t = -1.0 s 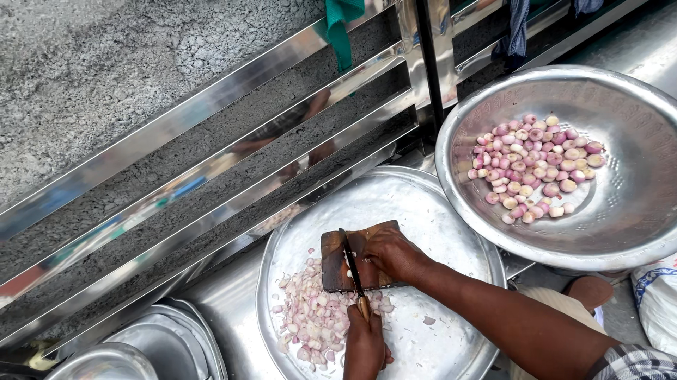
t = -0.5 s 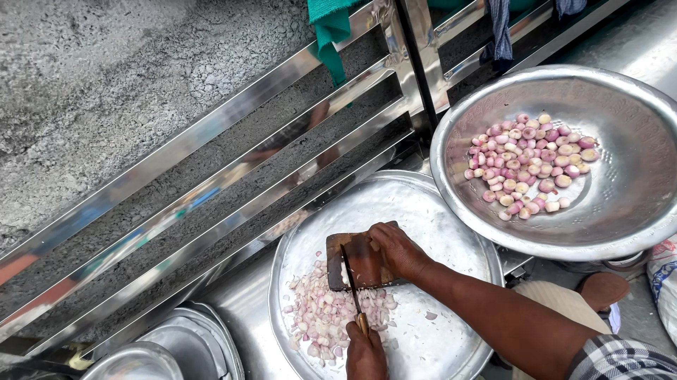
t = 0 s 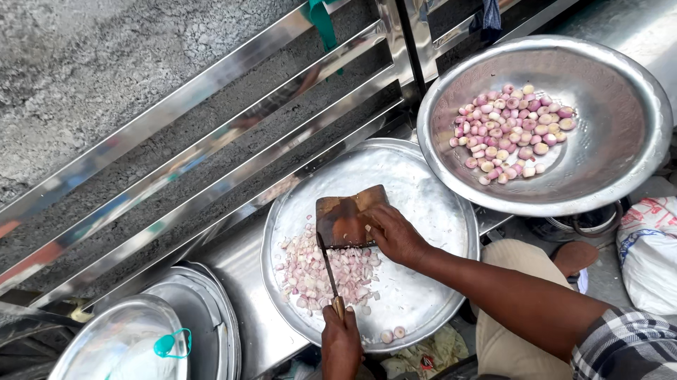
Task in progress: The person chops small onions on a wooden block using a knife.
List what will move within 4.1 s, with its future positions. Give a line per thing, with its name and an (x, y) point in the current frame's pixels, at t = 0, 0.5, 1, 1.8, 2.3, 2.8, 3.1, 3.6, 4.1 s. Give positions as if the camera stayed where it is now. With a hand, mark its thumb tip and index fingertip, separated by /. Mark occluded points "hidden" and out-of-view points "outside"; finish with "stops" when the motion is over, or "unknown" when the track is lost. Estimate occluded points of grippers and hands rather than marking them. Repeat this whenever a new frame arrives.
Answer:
knife with wooden handle: (331, 278) (335, 305) (345, 290) (347, 240) (348, 241) (348, 242) (347, 244) (344, 240) (337, 242)
small peeled pink onion: (399, 332) (403, 343) hidden hidden (343, 232) (342, 229) (341, 232) (337, 229) (335, 231)
left hand: (350, 309)/(340, 313) (356, 339)/(350, 341) (361, 328)/(353, 320) (359, 269)/(352, 270) (361, 272)/(353, 270) (363, 274)/(359, 271) (361, 274)/(358, 276) (359, 272)/(353, 270) (357, 270)/(356, 271)
right hand: (374, 234)/(363, 220) (409, 349)/(399, 342) (358, 241)/(350, 235) (349, 232)/(348, 230) stops

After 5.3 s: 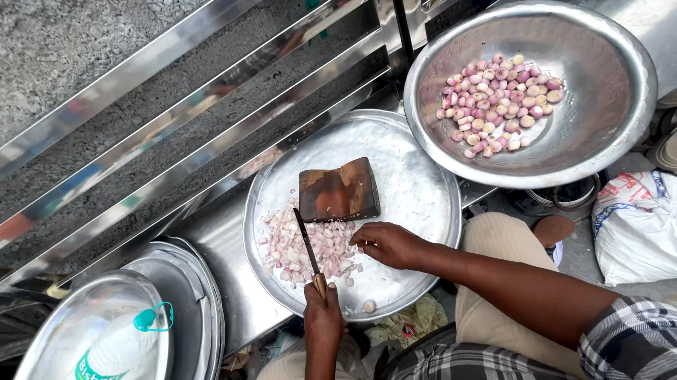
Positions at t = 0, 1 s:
knife with wooden handle: (311, 255) (327, 255)
small peeled pink onion: (369, 306) (341, 211)
left hand: (332, 285)/(325, 290) (345, 290)/(337, 282)
right hand: (365, 254)/(355, 246) (340, 209)/(336, 201)

